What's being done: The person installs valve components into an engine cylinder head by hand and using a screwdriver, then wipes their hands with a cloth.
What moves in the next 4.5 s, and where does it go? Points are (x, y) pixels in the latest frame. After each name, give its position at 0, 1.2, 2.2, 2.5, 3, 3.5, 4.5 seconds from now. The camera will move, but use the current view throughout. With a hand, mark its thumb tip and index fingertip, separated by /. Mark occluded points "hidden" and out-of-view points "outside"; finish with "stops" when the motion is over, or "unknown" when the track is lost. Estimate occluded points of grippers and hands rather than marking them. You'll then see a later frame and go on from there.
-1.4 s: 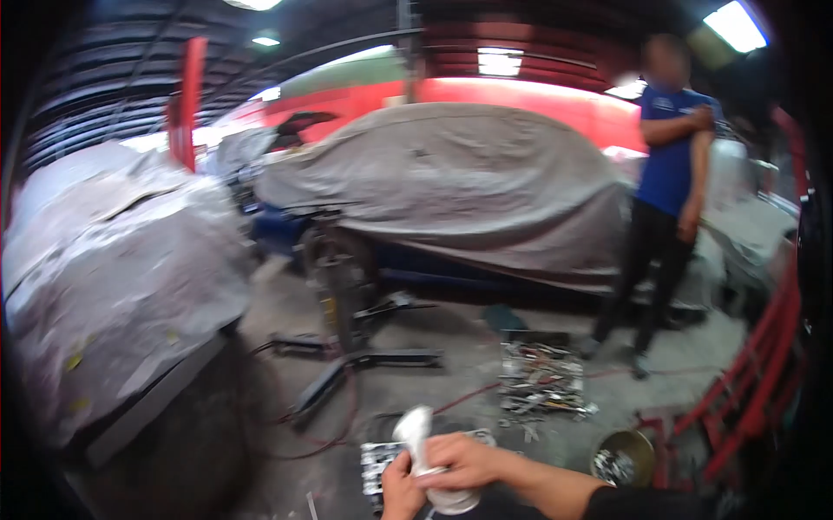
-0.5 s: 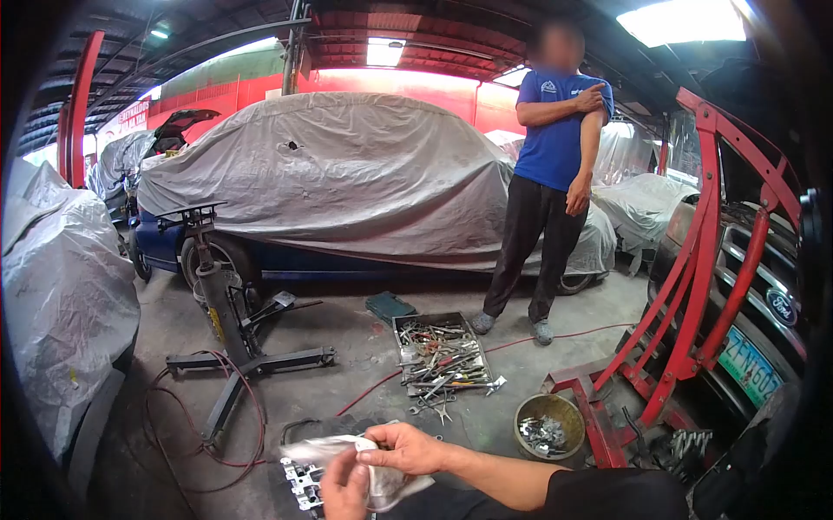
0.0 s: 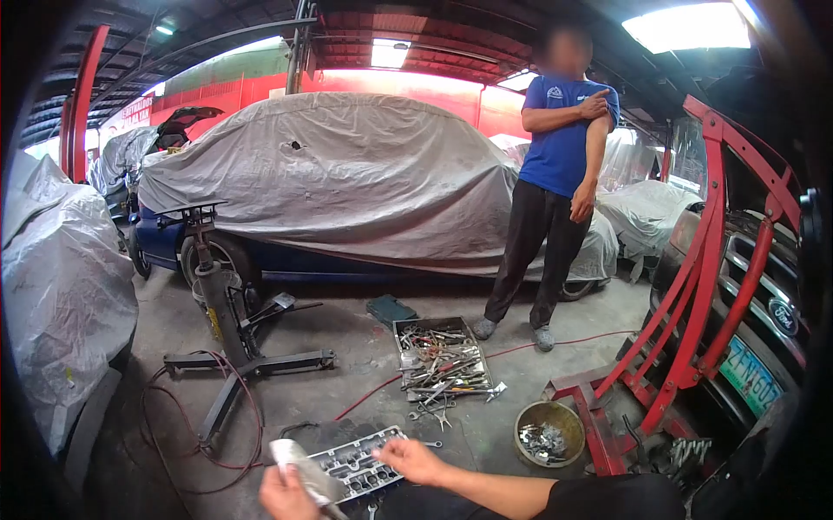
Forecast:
white cloth rag: (307, 472) (345, 490) (358, 487) (331, 480) (343, 482) (355, 475) (300, 475)
left hand: (294, 470)/(290, 469) (380, 483)/(380, 478) (363, 480)/(362, 474) (352, 481)/(352, 474) (356, 481)/(356, 473) (368, 477)/(367, 469) (307, 462)/(300, 454)
right hand: (373, 453)/(380, 461) outside/(363, 504) (473, 325)/(468, 333) (557, 265)/(545, 283) (545, 266)/(537, 287) (535, 304)/(553, 292) (241, 379)/(277, 386)

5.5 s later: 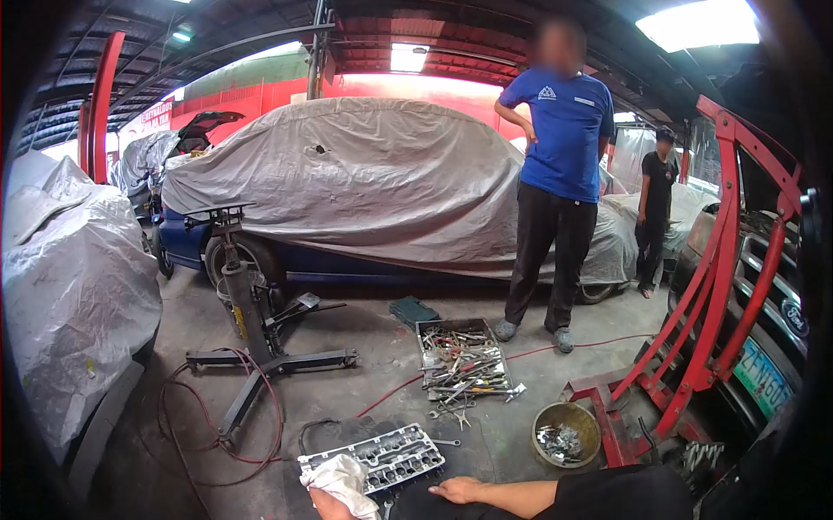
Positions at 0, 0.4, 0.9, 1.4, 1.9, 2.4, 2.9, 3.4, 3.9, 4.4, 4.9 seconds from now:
white cloth rag: (341, 481) (353, 469) (353, 468) (355, 475) (345, 480) (361, 477) (359, 479) (312, 468) (371, 453) (385, 478) (372, 477)
left hand: (333, 467)/(342, 470) (347, 457)/(353, 457) (336, 456)/(342, 451) (338, 463)/(342, 457) (341, 467)/(338, 462) (351, 468)/(354, 466) (344, 471)/(352, 468) (349, 472)/(333, 458) (375, 484)/(365, 478) (359, 475)/(362, 480) (378, 479)/(379, 475)
right hand: (430, 491)/(439, 491) (411, 391)/(424, 399) (323, 383)/(350, 391) (350, 379)/(368, 406) (343, 481)/(340, 475) (435, 498)/(444, 497) (430, 497)/(441, 497) (341, 494)/(336, 468) (375, 426)/(365, 426) (379, 460)/(362, 451) (381, 472)/(360, 462)

